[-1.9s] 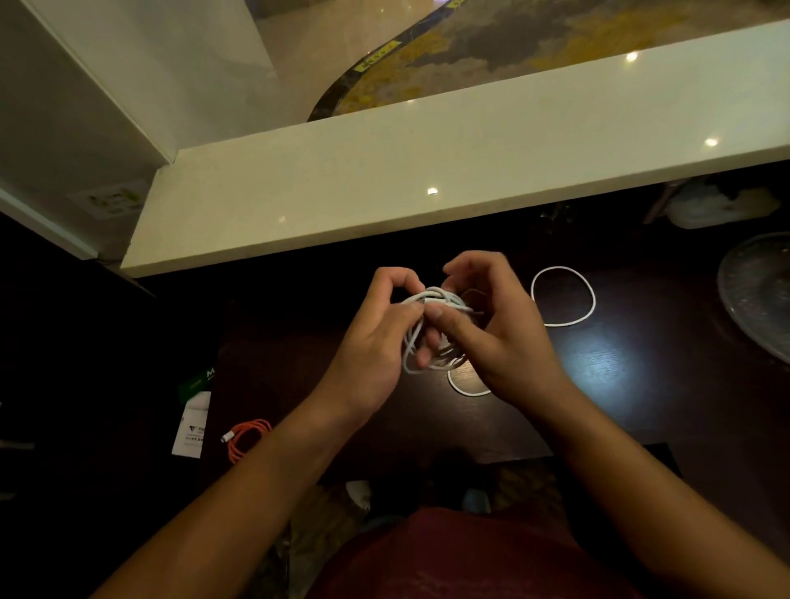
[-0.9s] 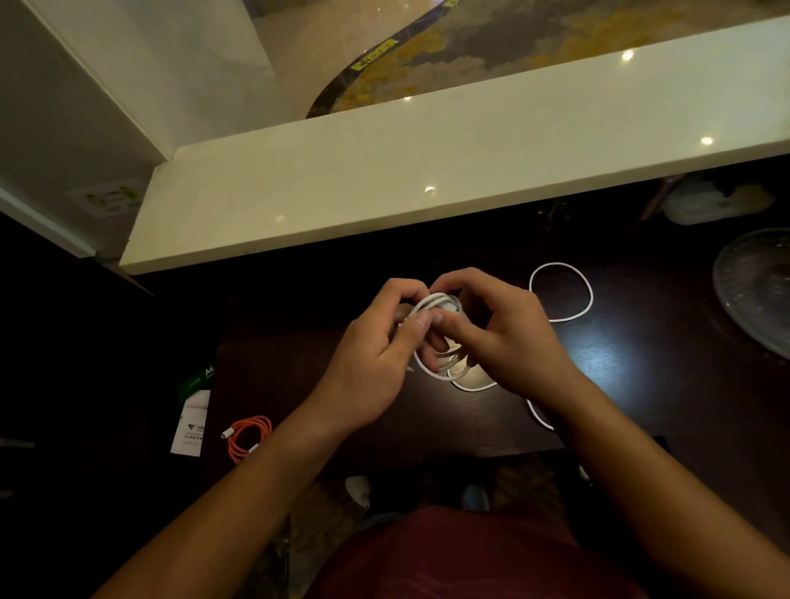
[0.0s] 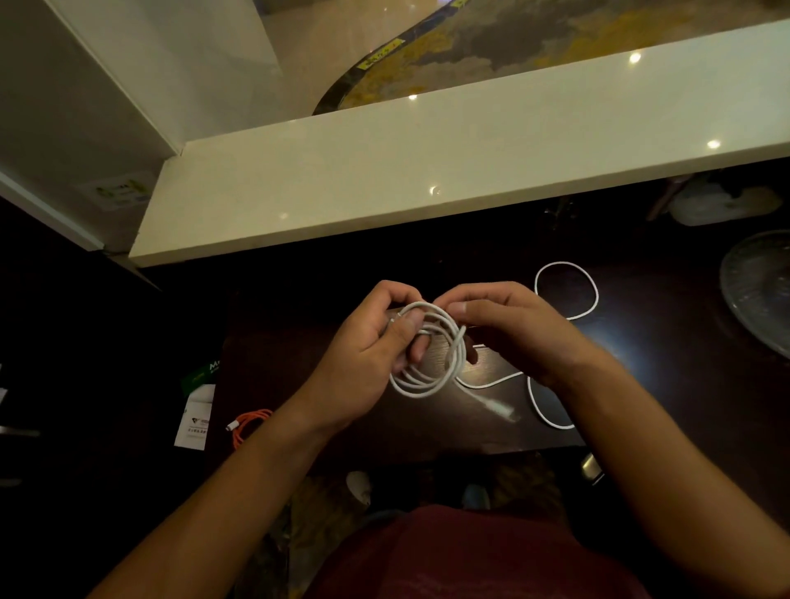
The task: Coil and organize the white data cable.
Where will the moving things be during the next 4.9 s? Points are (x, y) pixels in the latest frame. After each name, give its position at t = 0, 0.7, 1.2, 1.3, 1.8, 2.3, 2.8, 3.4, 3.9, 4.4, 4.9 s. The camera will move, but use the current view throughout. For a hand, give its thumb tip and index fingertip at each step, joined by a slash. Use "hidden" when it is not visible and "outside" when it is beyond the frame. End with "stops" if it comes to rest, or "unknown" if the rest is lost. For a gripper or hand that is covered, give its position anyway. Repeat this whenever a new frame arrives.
white data cable: (427, 350) (409, 317) (414, 316) (417, 322) (411, 307) (404, 299) (406, 289) (388, 301) (302, 336) (282, 339) (297, 341)
left hand: (416, 313)/(423, 314) (398, 293)/(406, 280) (390, 291)/(408, 270) (388, 292)/(406, 275) (380, 281)/(401, 266) (392, 275)/(410, 259) (379, 282)/(392, 265) (353, 297)/(365, 274) (268, 326)/(278, 317) (214, 331)/(222, 328) (269, 337)/(275, 329)
right hand: (452, 312)/(428, 316) (443, 344)/(426, 356) (453, 323)/(455, 347) (458, 311)/(461, 328) (447, 299)/(412, 302) (429, 294)/(426, 298) (441, 276)/(425, 296) (411, 297)/(406, 297) (309, 330)/(321, 339) (293, 322)/(305, 329) (311, 326)/(322, 332)

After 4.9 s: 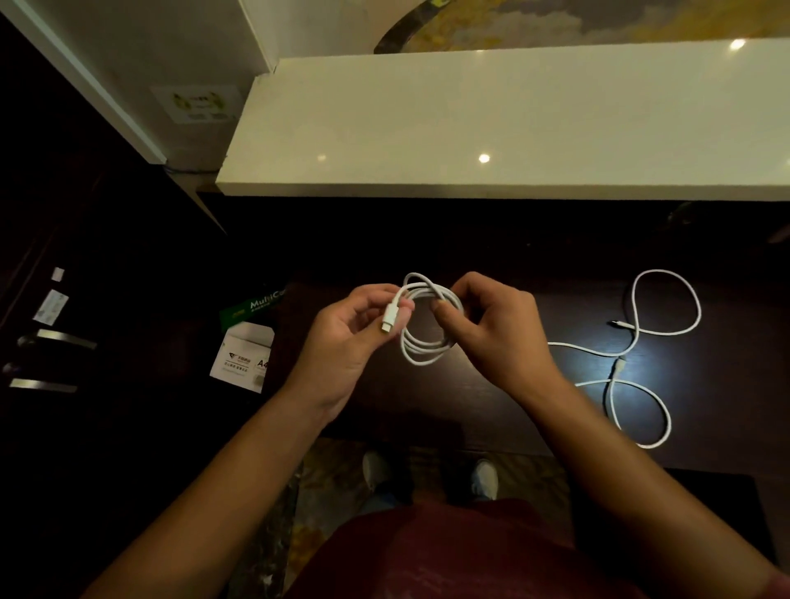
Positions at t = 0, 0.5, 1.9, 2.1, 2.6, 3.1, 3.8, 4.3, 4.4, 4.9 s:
white data cable: (426, 319) (428, 311) (441, 324) (447, 321) (446, 319) (425, 329) (441, 330) (432, 334) stops
left hand: (403, 310)/(412, 303) (372, 280)/(394, 285) (380, 312)/(375, 308) (388, 322)/(383, 326) (429, 317)/(426, 325) (413, 327)/(402, 324) (406, 337)/(425, 320) (413, 352)/(432, 334) (418, 356)/(436, 336) (414, 350)/(435, 332)
right hand: (437, 304)/(448, 312) (436, 297)/(450, 311) (458, 311)/(469, 313) (460, 302)/(470, 306) (459, 302)/(473, 307) (443, 321)/(456, 329) (454, 309)/(465, 318) (445, 314)/(459, 324) (448, 315)/(459, 324) (445, 318)/(462, 330)

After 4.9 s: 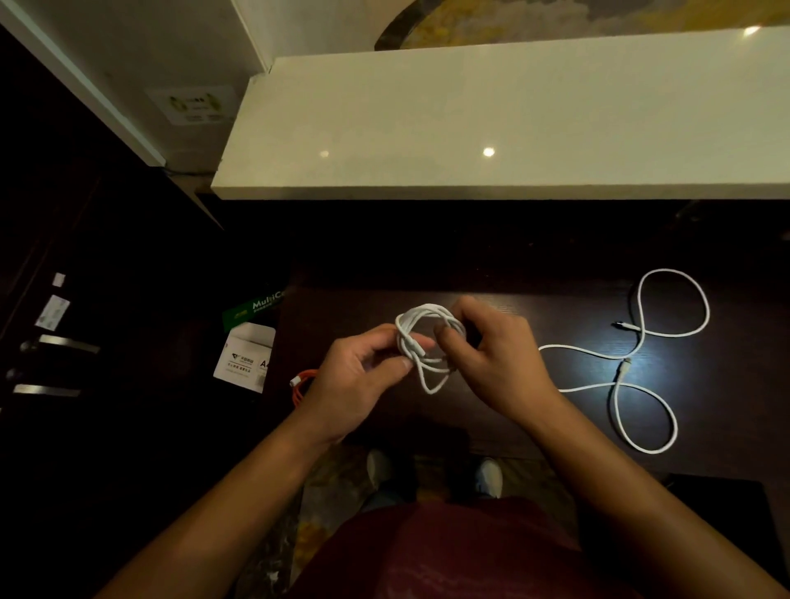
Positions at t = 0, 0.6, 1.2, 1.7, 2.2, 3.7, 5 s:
white data cable: (428, 343) (414, 321) (406, 321) (408, 326) (404, 323) (454, 262) (306, 348)
left hand: (410, 360)/(431, 342) (411, 342)/(417, 333) (400, 349)/(412, 334) (404, 347)/(401, 279) (399, 340)/(413, 284) (415, 222)/(457, 206) (287, 345)/(298, 335)
right hand: (442, 326)/(459, 339) (414, 344)/(429, 319) (410, 349)/(417, 345) (411, 349)/(426, 355) (406, 344)/(407, 340) (490, 248)/(464, 278) (327, 340)/(329, 334)

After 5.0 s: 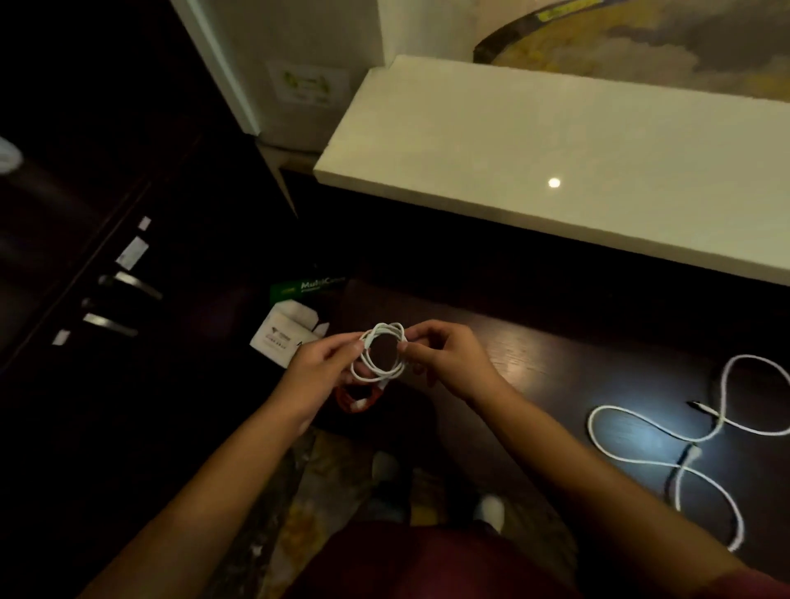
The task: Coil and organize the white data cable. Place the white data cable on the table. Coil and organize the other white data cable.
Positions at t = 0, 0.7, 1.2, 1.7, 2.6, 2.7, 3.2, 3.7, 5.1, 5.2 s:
white data cable: (380, 353) (346, 379) (344, 380) (353, 382) stops
white data cable: (691, 440) (691, 440) (691, 440) (691, 440) (691, 440) (673, 440) outside outside outside outside
left hand: (359, 344)/(370, 337) (337, 373)/(343, 366) (336, 369)/(341, 365) (399, 320)/(399, 279) (602, 419)/(596, 399) (607, 424)/(604, 408) outside/(777, 340) outside/(764, 307) outside outside
right hand: (398, 349)/(402, 343) (366, 376)/(368, 372) (364, 378)/(372, 374) (473, 351)/(501, 309) (678, 464)/(684, 431) (672, 456)/(677, 431) outside outside outside outside

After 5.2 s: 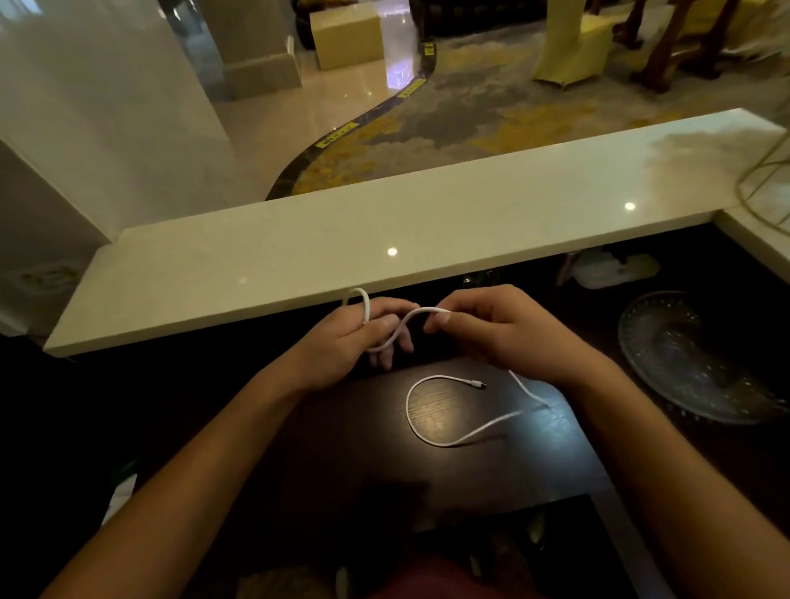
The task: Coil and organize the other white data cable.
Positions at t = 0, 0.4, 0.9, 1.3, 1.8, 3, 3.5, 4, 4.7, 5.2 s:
white data cable: (422, 310) (433, 278) (365, 286) (375, 318) (317, 281) (306, 271) (350, 314) (308, 273) (352, 309) (353, 296)
left hand: (392, 318)/(416, 312) (437, 349)/(447, 379) (402, 283)/(412, 252) (404, 329)/(395, 333) (364, 255)/(386, 241) (342, 256)/(350, 227) (391, 339)/(382, 342) (327, 248)/(370, 250) (378, 301)/(355, 358) (334, 259)/(332, 326)
right hand: (437, 318)/(431, 335) (450, 249)/(447, 260) (389, 303)/(392, 343) (415, 336)/(411, 333) (378, 326)/(391, 354) (367, 333)/(374, 366) (402, 312)/(394, 319) (359, 324)/(365, 358) (390, 287)/(399, 288) (376, 300)/(368, 335)

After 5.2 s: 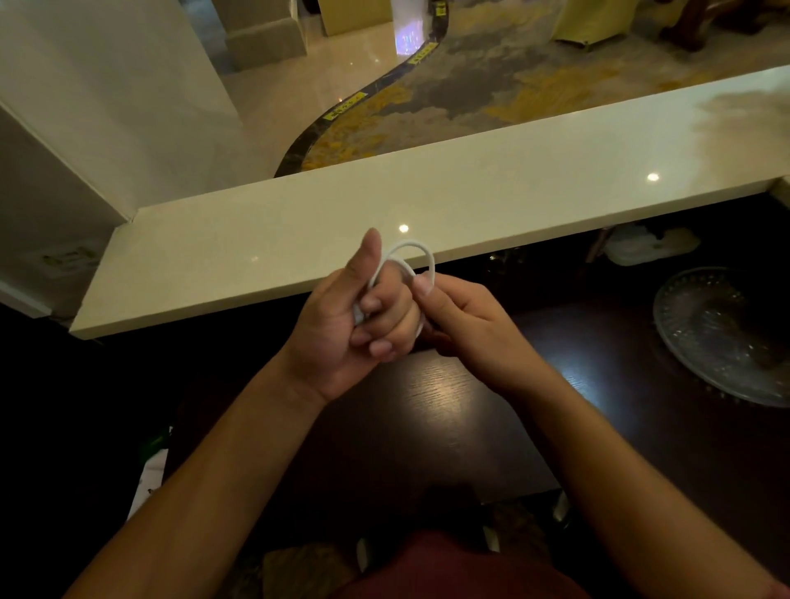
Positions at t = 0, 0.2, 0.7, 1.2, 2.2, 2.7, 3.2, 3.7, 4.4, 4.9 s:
white data cable: (399, 279) (398, 285) (392, 293) (375, 260) (379, 278) (399, 296) (395, 306) (394, 329) (392, 319) (381, 323)
left hand: (377, 238)/(378, 312) (381, 245)/(386, 319) (364, 225)/(345, 308) (331, 202)/(346, 261) (328, 233)/(344, 300) (340, 242)/(354, 323) (374, 249)/(357, 328) (356, 281)/(358, 352) (355, 267)/(371, 319) (355, 274)/(357, 310)
right hand: (419, 282)/(408, 320) (416, 275)/(394, 313) (400, 309)/(411, 325) (425, 277)/(422, 278) (383, 312)/(412, 273) (396, 319)/(383, 315) (389, 334)/(387, 332) (404, 321)/(412, 327) (398, 308)/(414, 299) (401, 354)/(404, 306)

